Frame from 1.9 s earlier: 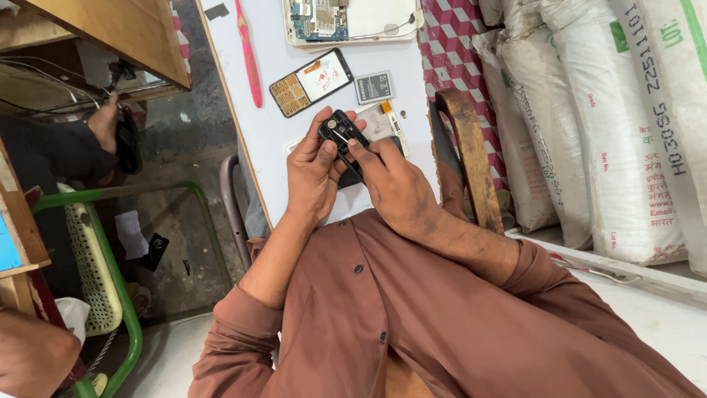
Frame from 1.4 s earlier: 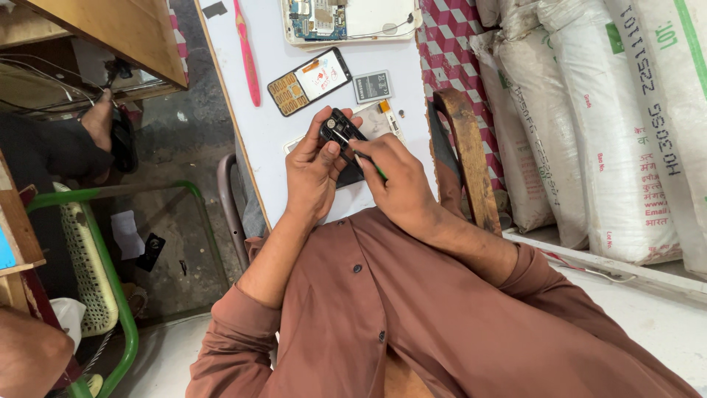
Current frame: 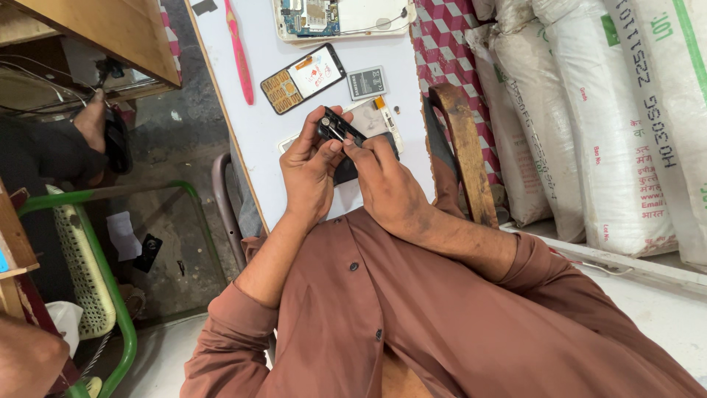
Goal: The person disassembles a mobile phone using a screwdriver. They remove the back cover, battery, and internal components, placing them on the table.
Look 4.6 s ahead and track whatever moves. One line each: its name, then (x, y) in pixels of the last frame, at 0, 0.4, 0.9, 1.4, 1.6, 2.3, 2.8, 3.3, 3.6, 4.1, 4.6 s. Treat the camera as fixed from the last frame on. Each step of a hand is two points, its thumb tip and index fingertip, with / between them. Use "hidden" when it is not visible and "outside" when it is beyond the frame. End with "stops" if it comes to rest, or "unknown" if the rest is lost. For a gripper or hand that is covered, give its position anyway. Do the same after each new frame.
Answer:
black phone inner frame: (347, 137) (344, 137) (343, 136) (342, 137) (342, 137) (341, 137) (340, 136) (338, 136) (337, 140) (345, 156) (350, 169)
green and black screwdriver: (341, 138) (343, 140) (339, 137) (339, 138) (338, 138) (340, 141) (349, 150) (347, 150) (373, 152) (398, 146) (392, 164)
small oval phone speaker: (325, 121) (324, 123) (323, 121) (322, 121) (323, 122) (322, 122) (325, 122) (326, 122) (327, 121) (379, 124) hidden
left hand: (338, 141)/(325, 107) (331, 142)/(325, 108) (329, 140)/(323, 107) (325, 140)/(321, 106) (323, 141)/(321, 106) (328, 144)/(323, 110) (326, 142)/(323, 109) (320, 141)/(317, 107) (312, 136)/(311, 102) (332, 137)/(327, 114) (355, 154)/(350, 121)
right hand: (359, 167)/(348, 144) (364, 160)/(347, 141) (359, 164)/(346, 139) (357, 165)/(345, 140) (357, 165)/(345, 141) (355, 158)/(343, 136) (359, 157)/(340, 131) (350, 155)/(336, 131) (360, 154)/(350, 130) (402, 153)/(392, 125) (394, 164)/(377, 150)

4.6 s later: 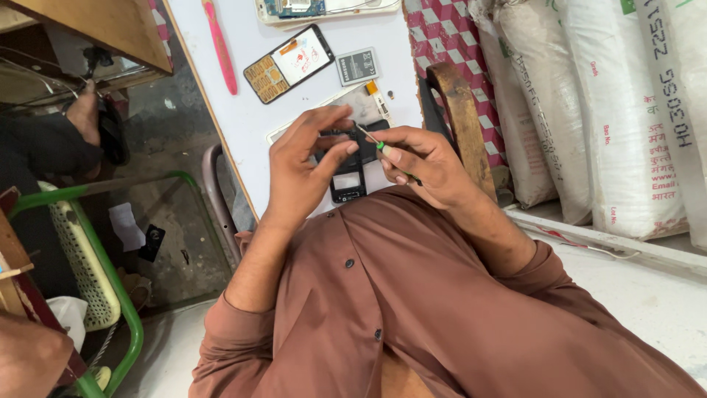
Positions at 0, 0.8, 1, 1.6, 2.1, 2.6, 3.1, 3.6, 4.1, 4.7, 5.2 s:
black phone inner frame: (344, 164) (344, 164) (344, 164) (344, 164) (344, 164) (344, 164) (344, 164) (344, 164) (346, 163) (344, 134) (363, 133)
green and black screwdriver: (389, 154) (408, 126) (393, 150) (396, 146) (442, 100) (414, 98) (458, 103) (428, 129) (443, 129) (444, 148) (440, 134)
small oval phone speaker: hidden hidden hidden (358, 154) (412, 86) (397, 79) stops
left hand: (350, 143)/(343, 109) (323, 142)/(319, 128) (338, 157)/(332, 149) (335, 152)/(337, 147) (317, 144)/(311, 139) (319, 146)/(311, 137) (308, 144)/(307, 128) (324, 133)/(319, 119) (328, 133)/(318, 133) (303, 147)/(298, 127) (270, 168)/(262, 155)
right hand: (391, 153)/(373, 139) (403, 142)/(391, 125) (371, 167)/(368, 150) (374, 155)/(372, 149) (417, 93)/(424, 85) (412, 92)/(405, 82) (443, 98)/(440, 79) (426, 122)/(429, 80) (460, 117)/(427, 98) (419, 140)/(406, 120) (403, 134)/(411, 100)

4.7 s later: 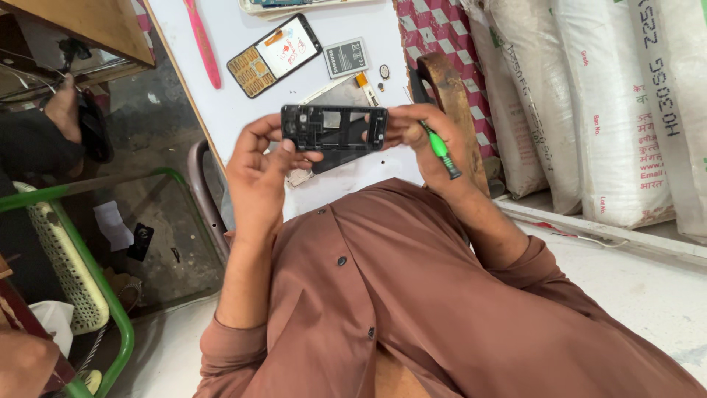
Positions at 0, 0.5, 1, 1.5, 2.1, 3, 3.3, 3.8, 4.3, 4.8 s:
black phone inner frame: (334, 127) (353, 125) (352, 122) (352, 121) (304, 147) (307, 166) (308, 161) (333, 145) (308, 150) (277, 147)
green and black screwdriver: (435, 140) (431, 126) (428, 124) (427, 124) (394, 189) (389, 174) (387, 176) (416, 176) (379, 193) (395, 185)
left hand: (292, 141)/(286, 120) (258, 163)/(249, 149) (209, 166)/(205, 165) (234, 158)/(224, 162) (282, 166)/(282, 140) (283, 183)/(284, 161) (287, 175)/(288, 159) (336, 188)/(309, 138) (320, 175)/(296, 128) (280, 171)/(286, 129)
right hand: (411, 132)/(397, 112) (394, 126)/(402, 91) (392, 122)/(397, 91) (392, 122)/(400, 89) (353, 175)/(357, 178) (350, 188)/(355, 169) (352, 187)/(354, 168) (379, 166)/(379, 156) (340, 201)/(333, 184) (359, 183)/(353, 171)

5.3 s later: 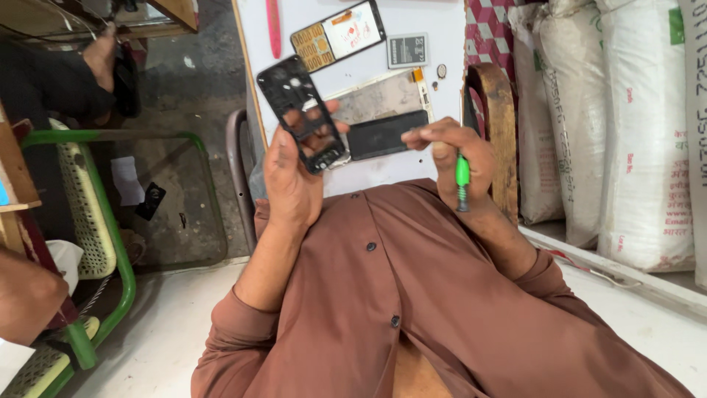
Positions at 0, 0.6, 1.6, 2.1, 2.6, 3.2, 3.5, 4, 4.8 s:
black phone inner frame: (302, 115) (291, 118) (305, 126) (296, 119) (299, 125) (305, 129) stops
green and black screwdriver: (462, 166) (428, 148) (431, 141) (420, 141) (432, 152) (408, 207) (400, 204) (405, 205) (414, 196)
black phone back cover: (387, 136) (385, 136) (380, 129) (374, 124) (383, 122) stops
left hand: (279, 135)/(308, 103) (272, 134)/(298, 106) (264, 139)/(306, 122) (268, 144)/(310, 116) (274, 155)/(320, 125) (278, 161)/(326, 126) (278, 164)/(327, 130) (278, 160)/(317, 123) (288, 167)/(322, 123)
right hand: (430, 150)/(424, 133) (399, 161)/(400, 136) (396, 124)/(400, 114) (391, 128)/(391, 115) (401, 147)/(400, 121) (372, 199)/(369, 186) (364, 197)/(362, 183) (370, 198)/(370, 183) (377, 194)/(384, 178)

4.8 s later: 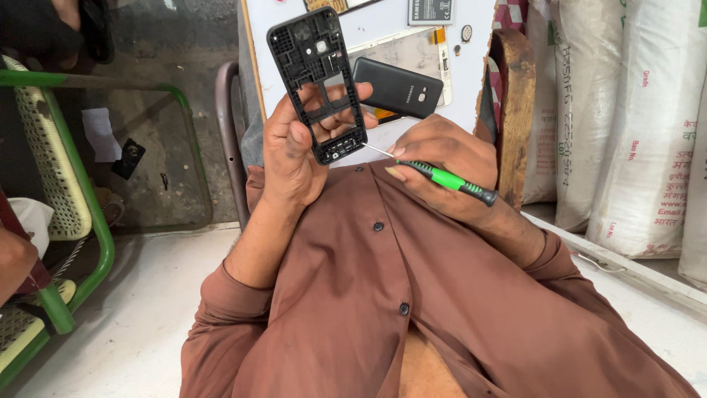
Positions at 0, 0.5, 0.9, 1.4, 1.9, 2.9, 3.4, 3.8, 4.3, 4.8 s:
black phone inner frame: (318, 86) (339, 95) (332, 88) (330, 90) (330, 89) (331, 92) (328, 92) (330, 90) (329, 91) (325, 92)
green and black screwdriver: (434, 174) (441, 175) (451, 171) (440, 176) (439, 177) (420, 191) (421, 186) (423, 186) (421, 189) (420, 192)
left hand: (296, 131)/(333, 83) (319, 141)/(349, 90) (310, 133)/(346, 79) (317, 139)/(347, 83) (316, 136)/(346, 79) (318, 143)/(353, 100) (320, 144)/(350, 94) (315, 139)/(349, 95) (320, 143)/(350, 102) (322, 146)/(340, 89)
right hand: (393, 169)/(403, 152) (399, 158)/(408, 153) (406, 159)/(414, 147) (393, 165)/(405, 152) (394, 164)/(406, 153) (372, 194)/(385, 171) (373, 185)/(387, 163) (376, 185)/(389, 162) (373, 182)/(390, 165) (372, 178)/(389, 169)

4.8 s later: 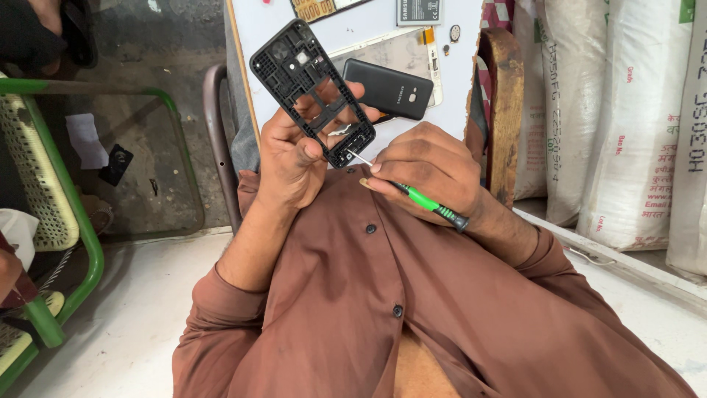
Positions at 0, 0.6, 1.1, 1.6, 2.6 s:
green and black screwdriver: (411, 192) (432, 178) (426, 180) (432, 165) (447, 151)
right hand: (363, 179)/(380, 170) (385, 165)/(400, 152) (381, 165)/(392, 153) (387, 158)/(395, 147) (419, 149)/(411, 131)

